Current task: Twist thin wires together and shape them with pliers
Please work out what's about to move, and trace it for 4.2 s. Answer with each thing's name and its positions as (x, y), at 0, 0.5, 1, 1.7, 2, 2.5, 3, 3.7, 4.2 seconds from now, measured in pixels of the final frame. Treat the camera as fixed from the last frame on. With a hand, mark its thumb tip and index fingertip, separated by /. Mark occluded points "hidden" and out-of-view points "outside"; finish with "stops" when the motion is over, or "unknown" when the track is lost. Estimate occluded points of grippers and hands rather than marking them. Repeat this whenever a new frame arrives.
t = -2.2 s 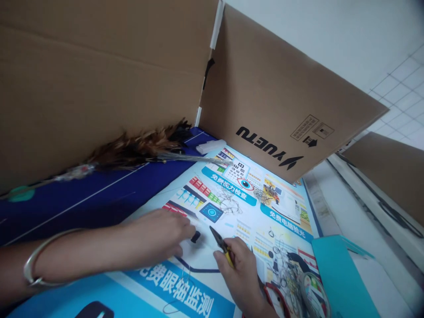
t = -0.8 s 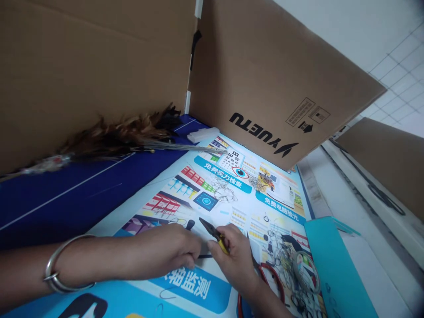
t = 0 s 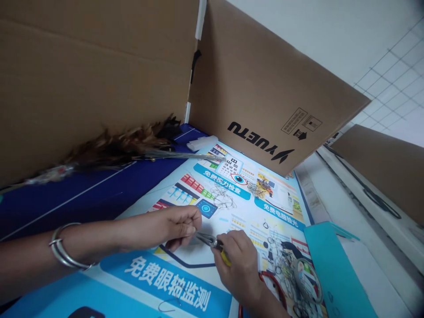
yellow-handled pliers: (216, 244) (218, 243) (218, 239) (215, 248) (214, 249) (213, 252) (214, 260) (213, 246) (211, 248)
thin wire piece: (197, 232) (200, 232) (201, 229) (196, 239) (195, 240) (192, 239) (193, 249) (195, 235) (194, 238)
left hand: (202, 229)/(196, 232) (205, 226)/(197, 233) (203, 222)/(198, 236) (201, 230)/(190, 241) (200, 230)/(189, 243) (203, 232)/(187, 242) (198, 245)/(179, 256) (204, 225)/(192, 237) (204, 229)/(189, 239)
right hand: (217, 247)/(216, 240) (213, 248)/(219, 239) (216, 247)/(223, 233) (217, 252)/(221, 238) (219, 250)/(220, 238) (211, 256)/(216, 256) (209, 272)/(220, 277) (218, 248)/(219, 236) (221, 249)/(219, 238)

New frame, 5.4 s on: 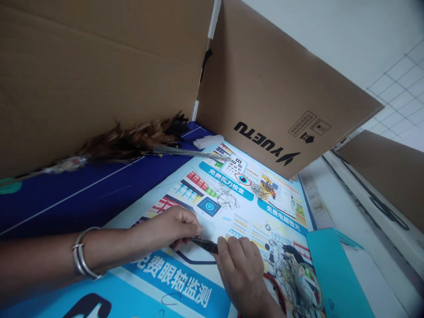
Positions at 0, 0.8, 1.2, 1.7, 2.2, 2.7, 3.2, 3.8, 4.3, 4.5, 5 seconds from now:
thin wire piece: (196, 236) (199, 230) (199, 226) (199, 229) (202, 230) (204, 229) (206, 232) (199, 215) (183, 208) (182, 209) hidden
left hand: (207, 229)/(192, 239) (202, 225)/(207, 228) (203, 224)/(207, 226) (205, 227)/(208, 228) (204, 227)/(209, 231) (202, 227)/(212, 223) (203, 231)/(210, 232) (195, 211)/(195, 217) (179, 207)/(174, 214) (179, 209)/(175, 216) (171, 289)/(186, 283)
right hand: (219, 251)/(219, 239) (214, 250)/(218, 242) (214, 248)/(218, 242) (213, 251)/(216, 245) (214, 250)/(216, 251) (213, 251)/(215, 256) (211, 253)/(215, 260) (207, 254)/(209, 248) (206, 256)/(208, 246) (206, 256)/(208, 246) (211, 249)/(212, 243)

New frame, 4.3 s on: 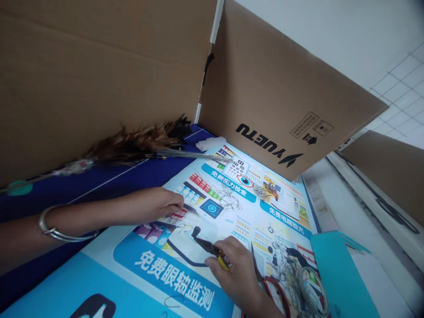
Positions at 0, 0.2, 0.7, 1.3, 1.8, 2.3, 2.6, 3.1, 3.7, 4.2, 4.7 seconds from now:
yellow-handled pliers: (213, 250) (213, 250) (218, 245) (221, 244) (220, 243) (221, 243) (221, 243) (220, 245) (226, 241) (221, 246) (219, 248)
thin wire piece: (171, 301) (171, 301) hidden hidden (205, 265) (204, 233) (205, 226) (203, 231) (209, 229) (203, 234) (202, 237)
left hand: (182, 208)/(177, 215) (182, 211)/(178, 217) (174, 292)/(189, 285) (186, 281)/(197, 286) (193, 271)/(197, 280) (210, 229)/(204, 236) (209, 220)/(207, 225) (212, 225)/(207, 229) (210, 226)/(206, 238) (210, 224)/(200, 237) (211, 225)/(199, 239)
right hand: (209, 258)/(211, 248) (209, 258)/(211, 248) (213, 251)/(215, 245) (216, 249)/(217, 243) (216, 249)/(217, 242) (216, 248)/(217, 243) (218, 250)/(219, 242) (219, 250)/(219, 243) (220, 248)/(228, 236) (218, 252)/(226, 238) (219, 253)/(225, 239)

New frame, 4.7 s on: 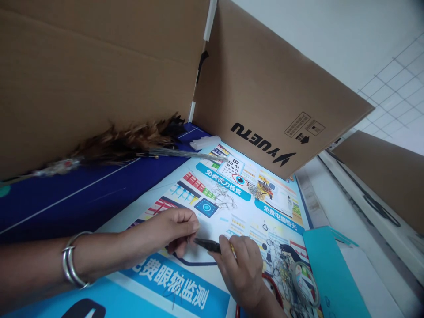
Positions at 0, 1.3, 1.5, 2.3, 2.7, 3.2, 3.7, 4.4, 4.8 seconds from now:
yellow-handled pliers: (214, 246) (210, 254) (210, 252) (213, 247) (210, 248) (209, 249) (207, 251) (207, 255) (207, 255)
left hand: (205, 224)/(193, 238) (196, 235)/(187, 245) (198, 234)/(189, 243) (202, 222)/(191, 227) (203, 224)/(192, 236) (201, 226)/(191, 237) (202, 229)/(191, 239) (196, 234)/(188, 246) (197, 237)/(188, 249)
right hand: (214, 251)/(220, 237) (205, 259)/(210, 261) (204, 259)/(212, 267) (212, 250)/(215, 242) (213, 253)/(216, 239) (218, 251)/(216, 239) (218, 253)/(215, 241) (203, 259)/(205, 258) (203, 260)/(205, 262)

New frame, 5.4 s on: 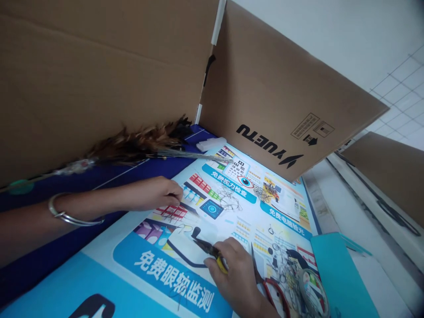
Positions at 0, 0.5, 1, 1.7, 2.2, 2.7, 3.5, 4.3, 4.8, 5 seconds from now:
yellow-handled pliers: (213, 252) (220, 243) (218, 246) (216, 246) (216, 246) (216, 246) (218, 246) (219, 251) stops
thin wire piece: (180, 298) (180, 298) hidden hidden hidden hidden (199, 232) (201, 240) stops
right hand: (210, 257)/(213, 249) (215, 251)/(217, 245) (214, 251)/(216, 245) (212, 254)/(215, 245) (213, 254)/(215, 244) (213, 254)/(215, 245) (218, 251)/(219, 243) (217, 258)/(223, 242) stops

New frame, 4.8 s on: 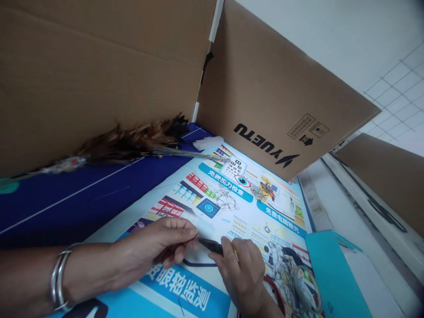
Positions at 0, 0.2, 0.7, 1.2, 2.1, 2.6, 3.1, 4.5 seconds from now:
yellow-handled pliers: (215, 247) (215, 248) (212, 250) (212, 250) (211, 252) (211, 253) (210, 253) (209, 257)
thin wire piece: (198, 237) (197, 237) (194, 240) (195, 239) (195, 241) (195, 242) (194, 242) (192, 244)
right hand: (213, 254)/(221, 238) (212, 256)/(220, 240) (213, 257)/(219, 241) (217, 254)/(220, 240) (225, 254)/(220, 242) (224, 255)/(219, 243) (223, 256)/(219, 244) (209, 260)/(214, 260)

